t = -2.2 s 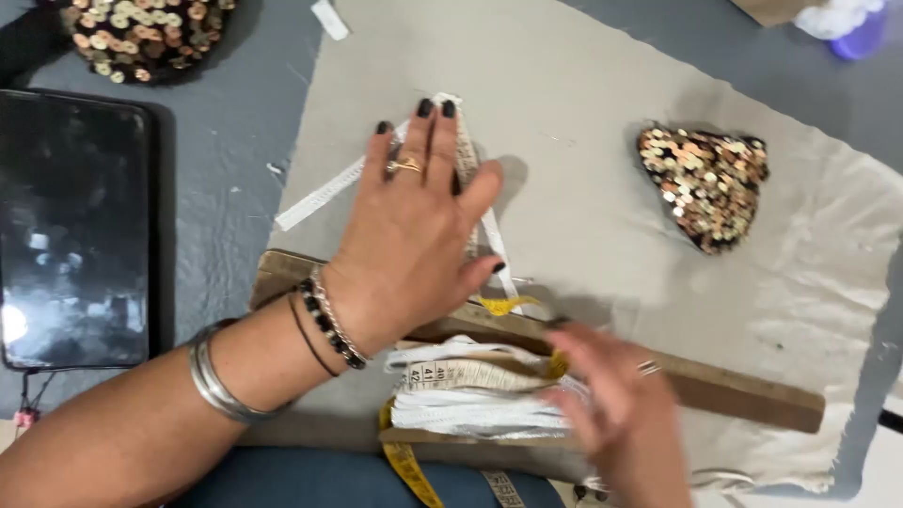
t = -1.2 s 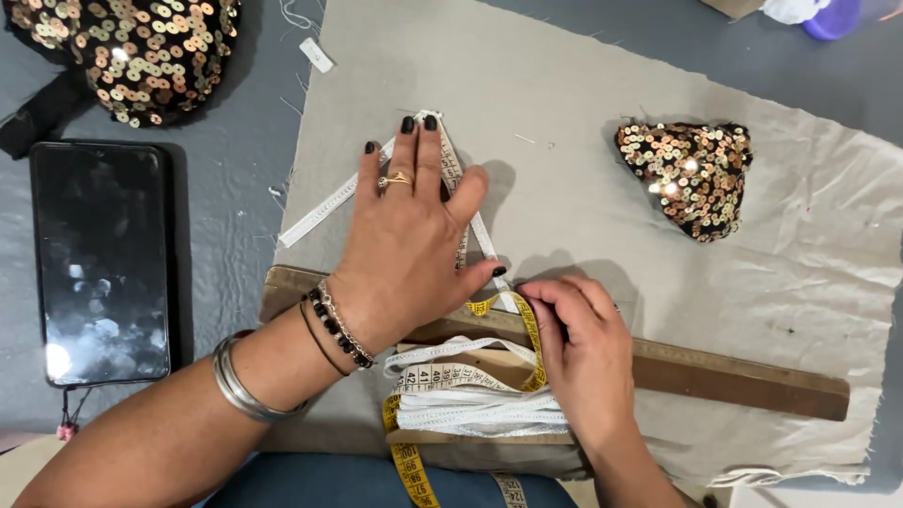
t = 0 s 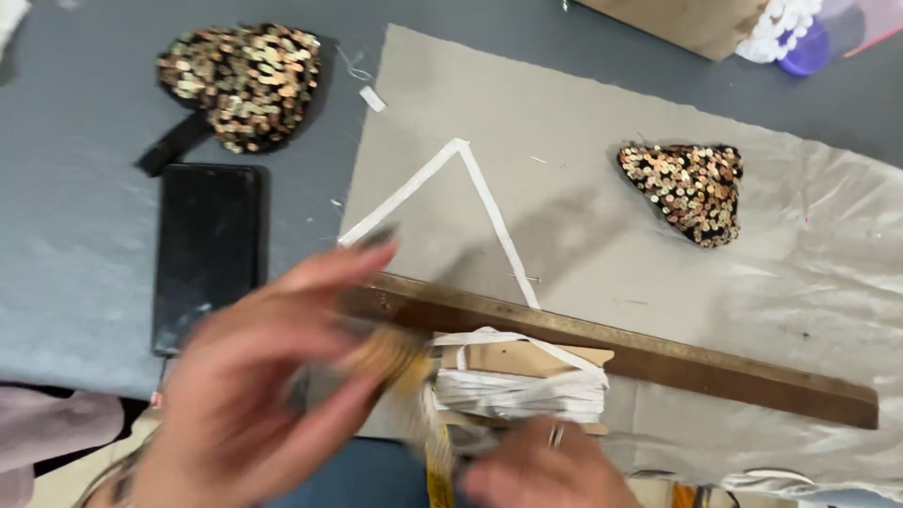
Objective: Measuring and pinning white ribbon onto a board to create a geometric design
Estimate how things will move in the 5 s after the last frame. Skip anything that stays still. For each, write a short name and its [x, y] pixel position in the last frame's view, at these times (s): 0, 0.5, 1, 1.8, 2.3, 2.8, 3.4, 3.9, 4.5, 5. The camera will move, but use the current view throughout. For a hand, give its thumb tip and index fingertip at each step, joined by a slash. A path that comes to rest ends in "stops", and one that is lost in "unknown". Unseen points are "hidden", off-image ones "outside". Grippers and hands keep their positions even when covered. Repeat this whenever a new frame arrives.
yellow and white measuring tape: [406, 378] [447, 441] [429, 490] [430, 453] [429, 460] [422, 484] [495, 263] [502, 252] [508, 256] [510, 254]
left hand: [377, 379]/[369, 336] outside unknown
right hand: [478, 503]/[460, 470] outside outside [446, 230]/[442, 152] unknown

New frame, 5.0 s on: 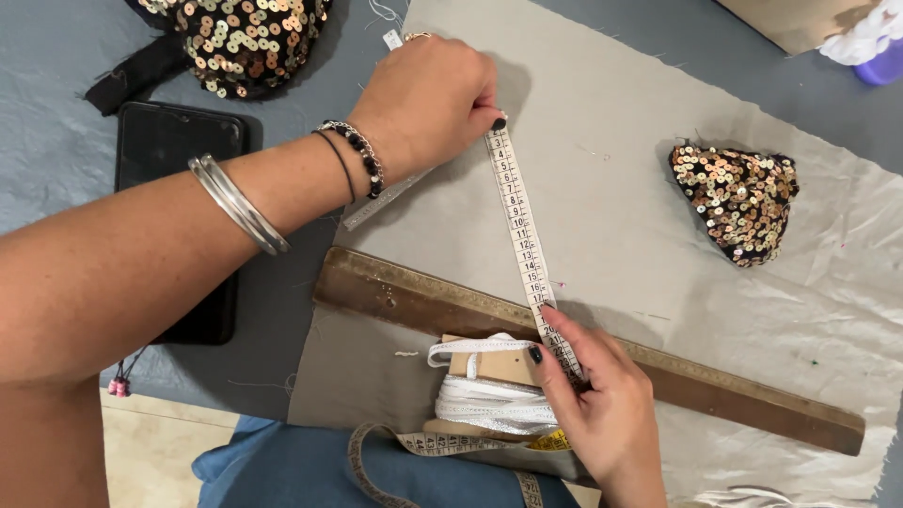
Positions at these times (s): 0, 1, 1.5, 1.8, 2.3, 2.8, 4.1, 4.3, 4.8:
yellow and white measuring tape: [526, 247] [458, 185] [421, 193] [418, 200] [421, 197] [431, 194] [432, 195] [420, 201] [416, 335]
left hand: [493, 110]/[472, 116] [361, 269]/[386, 294] [333, 255]/[329, 283] [326, 262]/[319, 291] [324, 244]/[315, 260] [331, 243]/[311, 266] [331, 248]/[317, 261] [324, 248]/[307, 264] [329, 458]/[361, 461]
right hand: [543, 356]/[545, 309] [542, 103]/[542, 81] [525, 137]/[525, 118] [509, 159]/[493, 136] [510, 159]/[493, 133] [519, 160]/[492, 130] [511, 159]/[488, 129] [504, 157]/[488, 131] [649, 246]/[664, 190]

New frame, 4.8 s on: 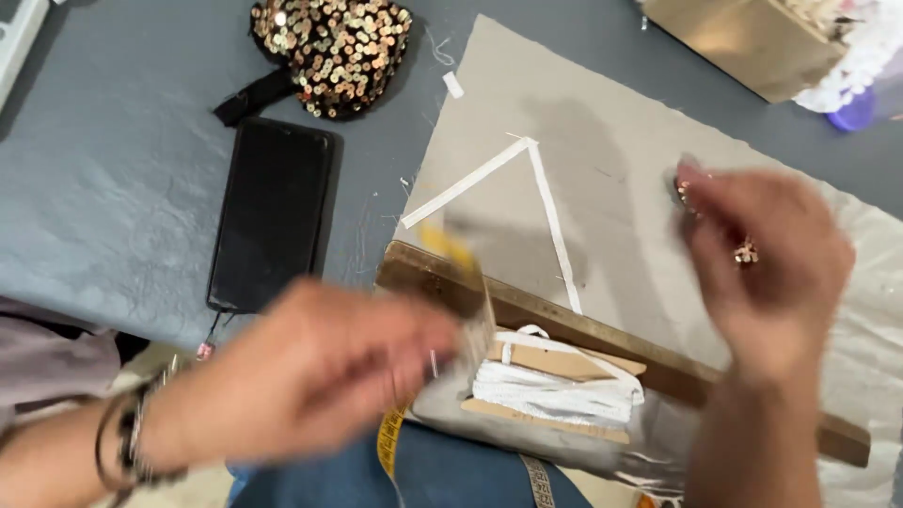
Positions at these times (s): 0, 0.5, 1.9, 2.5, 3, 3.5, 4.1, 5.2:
yellow and white measuring tape: [473, 310] [479, 452] [475, 472] [348, 446] [441, 436] stops
beige fabric sheet: [621, 275] [621, 275] [621, 275] [621, 275] [621, 275] [629, 275] [597, 264] [617, 269]
black smartphone: [272, 217] [272, 217] [272, 217] [272, 217] [272, 217] [272, 217] [316, 220] [271, 213]
triangular sequined bra cup: [734, 233] [734, 233] [734, 233] [734, 233] [734, 233] [734, 233] [734, 233] [815, 192]
left hand: [436, 364]/[459, 369] outside/[466, 494] [338, 447]/[324, 470] [334, 491]/[321, 502] [389, 244]/[376, 230] [356, 345]/[353, 343] [318, 355]/[320, 274] [297, 312]/[248, 223]
right hand: [669, 235]/[680, 189] [566, 502]/[554, 490] unknown

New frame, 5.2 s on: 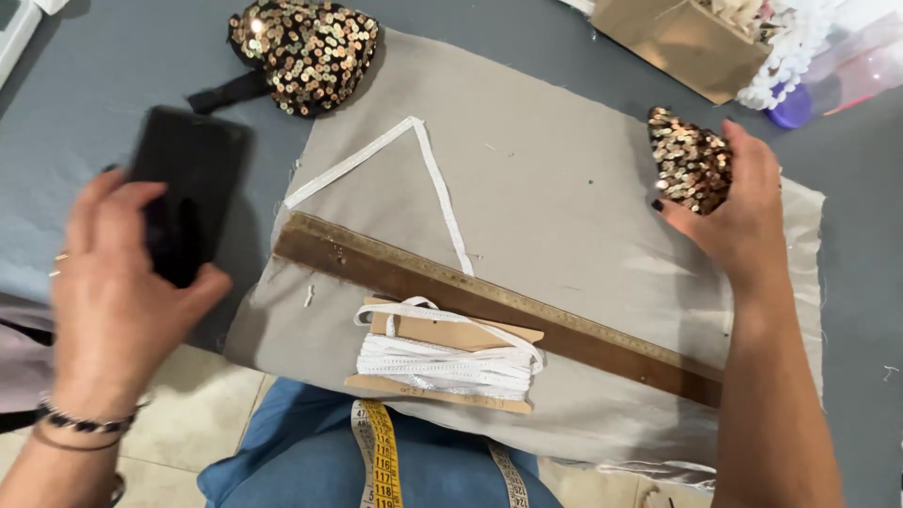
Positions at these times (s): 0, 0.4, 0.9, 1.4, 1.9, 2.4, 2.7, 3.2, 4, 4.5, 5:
black smartphone: [183, 190] [125, 199] stops
sequined bra cup with black strap: [308, 55] [305, 46] outside outside outside outside outside outside outside outside [205, 64]
triangular sequined bra cup: [691, 164] [722, 165] stops
left hand: [204, 278]/[153, 193] [288, 134]/[331, 104] [362, 63]/[380, 27] [366, 10]/[369, 1] [375, 85]/[385, 97] [334, 284]/[320, 198] [330, 286]/[312, 204] [312, 263]/[284, 202] [327, 274]/[299, 197] [305, 275]/[285, 199] [321, 275]/[296, 205]
right hand: [663, 209]/[723, 127] [615, 187]/[605, 162] [638, 132]/[641, 122] [555, 131]/[530, 101] [454, 158]/[425, 142] [453, 155]/[424, 138] [455, 154]/[427, 138] [459, 156]/[425, 132] outside [259, 23]/outside [226, 133]/[197, 40]

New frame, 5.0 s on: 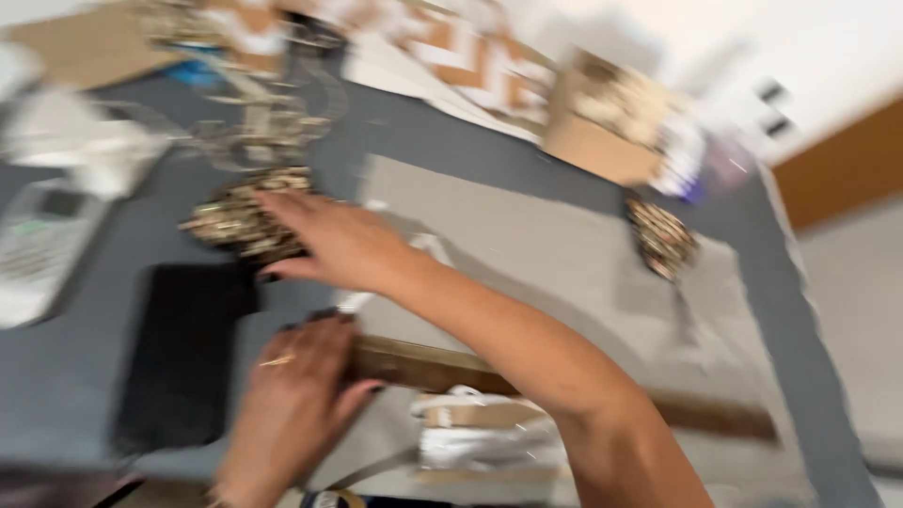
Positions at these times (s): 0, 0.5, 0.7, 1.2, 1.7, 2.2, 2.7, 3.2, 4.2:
small sewing pin: hidden hidden hidden hidden hidden [417, 325] [425, 241] [395, 275] [360, 299]
right hand: [279, 271]/[260, 200] [705, 236]/[696, 225] [678, 236]/[666, 225] [677, 230]/[670, 222] [673, 211]/[665, 215] [433, 326]/[427, 320] [442, 249]/[441, 246] [410, 275]/[400, 277] [375, 295]/[367, 298]

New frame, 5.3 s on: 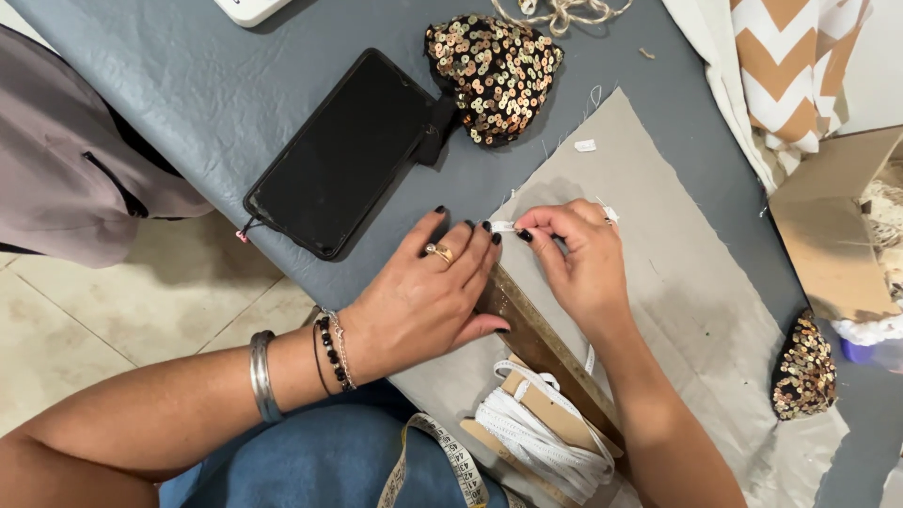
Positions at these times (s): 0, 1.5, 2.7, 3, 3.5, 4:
beige fabric sheet: [628, 346] [628, 346] [628, 346] [617, 379] [663, 413] [663, 413]
left hand: [511, 326]/[496, 246] [508, 344]/[501, 230] [630, 172]/[643, 159] [618, 111]/[626, 93] [639, 217]/[661, 171] [613, 303]/[625, 218]
right hand: [527, 231]/[523, 228] [516, 295]/[533, 227] [583, 439]/[619, 380] [520, 478]/[574, 410] stops

